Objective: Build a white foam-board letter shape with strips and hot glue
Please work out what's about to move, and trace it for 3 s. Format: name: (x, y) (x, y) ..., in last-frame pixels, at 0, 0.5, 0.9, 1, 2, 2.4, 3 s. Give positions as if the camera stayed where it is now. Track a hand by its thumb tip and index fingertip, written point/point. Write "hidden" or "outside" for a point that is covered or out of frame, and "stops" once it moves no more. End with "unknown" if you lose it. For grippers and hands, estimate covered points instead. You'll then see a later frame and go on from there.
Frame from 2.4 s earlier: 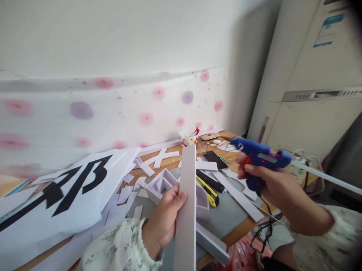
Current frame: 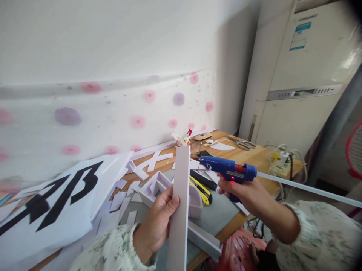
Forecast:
white foam-board strip: (180, 203) (179, 203) (179, 203) (180, 203) (208, 199) (200, 191) (195, 190)
blue hot glue gun with glue stick: (228, 170) (227, 171) (225, 172) (226, 171) (211, 157) (205, 159) (192, 155)
left hand: (181, 197)/(183, 192) (181, 196)/(183, 191) (180, 195)/(183, 190) (181, 196)/(183, 190) (207, 198)/(211, 186) (210, 207)/(211, 195) (207, 204)/(206, 184)
right hand: (217, 182)/(219, 185) (217, 187)/(218, 185) (218, 187)/(219, 186) (218, 186)/(220, 185) (210, 159)/(199, 164) (210, 171)/(199, 173) (243, 159)/(242, 163)

